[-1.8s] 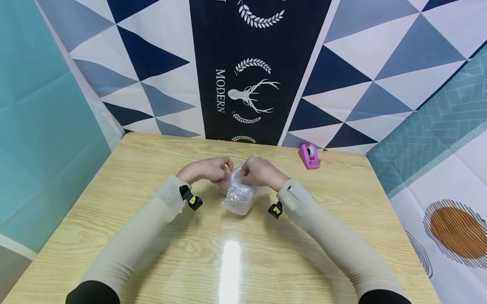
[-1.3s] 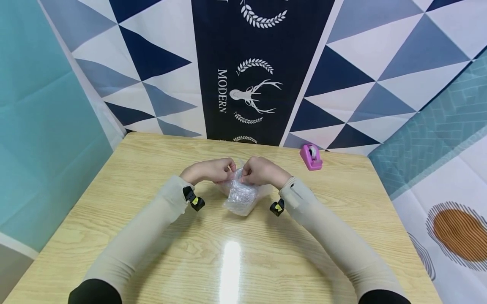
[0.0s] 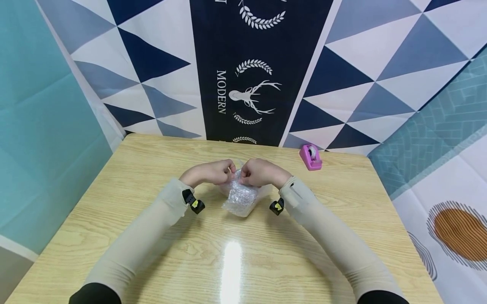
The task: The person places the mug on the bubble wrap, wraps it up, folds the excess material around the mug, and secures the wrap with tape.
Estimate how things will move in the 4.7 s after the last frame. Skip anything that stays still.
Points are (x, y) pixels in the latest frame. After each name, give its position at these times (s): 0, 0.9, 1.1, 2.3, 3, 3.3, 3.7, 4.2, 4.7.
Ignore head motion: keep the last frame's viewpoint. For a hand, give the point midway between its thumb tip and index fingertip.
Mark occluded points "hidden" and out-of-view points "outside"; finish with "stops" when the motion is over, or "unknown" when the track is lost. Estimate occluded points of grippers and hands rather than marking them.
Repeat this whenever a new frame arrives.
mug wrapped in bubble wrap: (243, 192) (244, 192) (244, 192) (244, 188) (245, 188) (245, 188) (245, 188) (246, 183) (248, 172)
left hand: (239, 177) (236, 177) (236, 177) (224, 176) (220, 176) (225, 186) (230, 188) (232, 184) (235, 173)
right hand: (251, 183) (252, 182) (252, 183) (272, 172) (281, 182) (276, 187) (273, 189) (272, 185) (273, 174)

